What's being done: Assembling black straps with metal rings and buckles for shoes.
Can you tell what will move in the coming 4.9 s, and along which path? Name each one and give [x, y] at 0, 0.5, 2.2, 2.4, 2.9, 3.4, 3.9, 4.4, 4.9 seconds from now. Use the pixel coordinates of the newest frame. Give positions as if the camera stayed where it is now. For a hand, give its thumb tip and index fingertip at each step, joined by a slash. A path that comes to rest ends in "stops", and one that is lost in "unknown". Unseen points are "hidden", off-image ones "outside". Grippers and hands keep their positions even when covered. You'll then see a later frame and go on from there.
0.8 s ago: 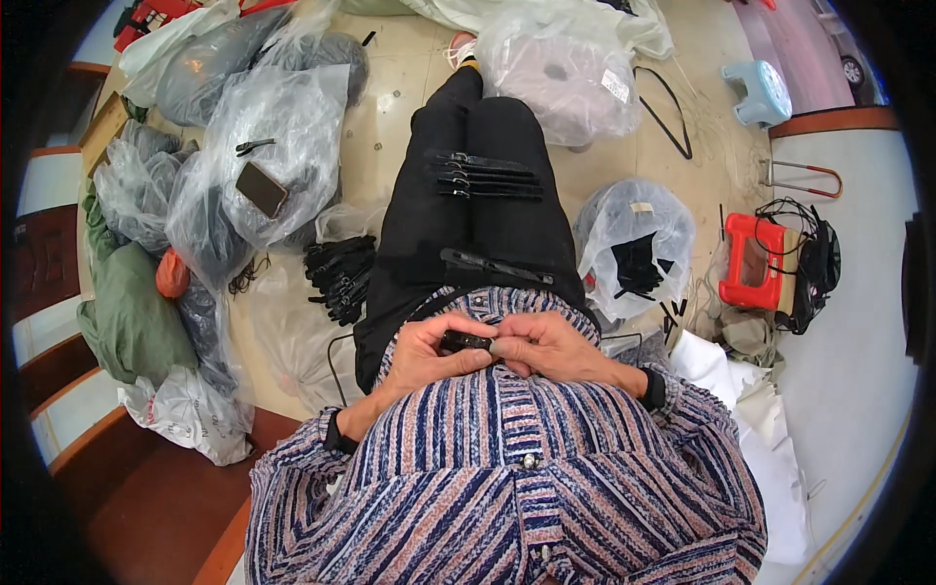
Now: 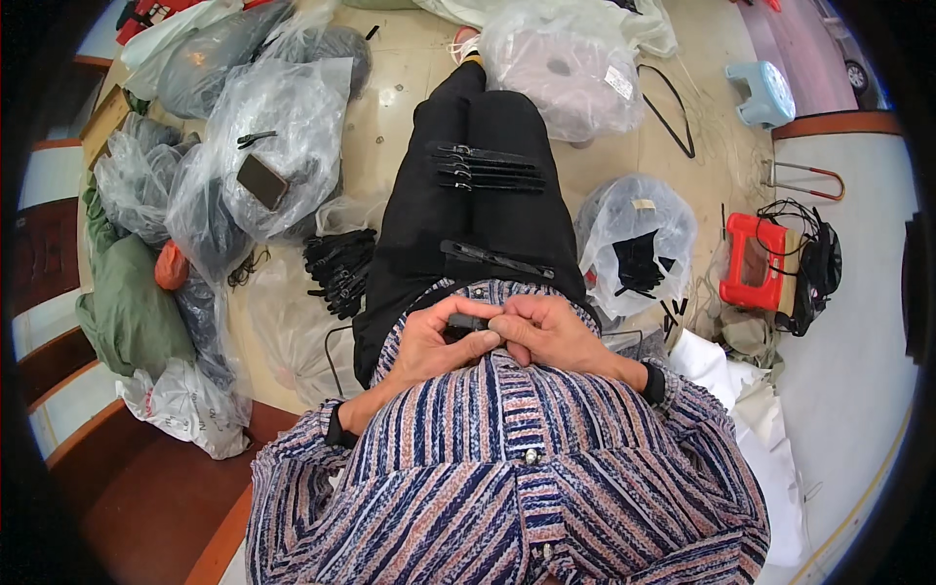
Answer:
short black shoe strap: [467, 323] [468, 314] [490, 307] [490, 307] [491, 309] [492, 315] [492, 322] [498, 307] [499, 308]
left hand: [495, 337]/[494, 316] [487, 325]/[486, 307] [474, 306]/[472, 305] [476, 305]/[471, 304] [481, 306]/[472, 307] [483, 315]/[473, 314] [486, 322]/[481, 318] [486, 305]/[487, 301] [488, 307]/[487, 303]
right hand: [493, 323]/[502, 344] [494, 316]/[498, 331] [501, 287]/[510, 319] [501, 288]/[510, 320] [502, 289]/[508, 321] [501, 300]/[511, 323] [502, 307]/[509, 322] [508, 289]/[517, 318] [510, 289]/[514, 319]

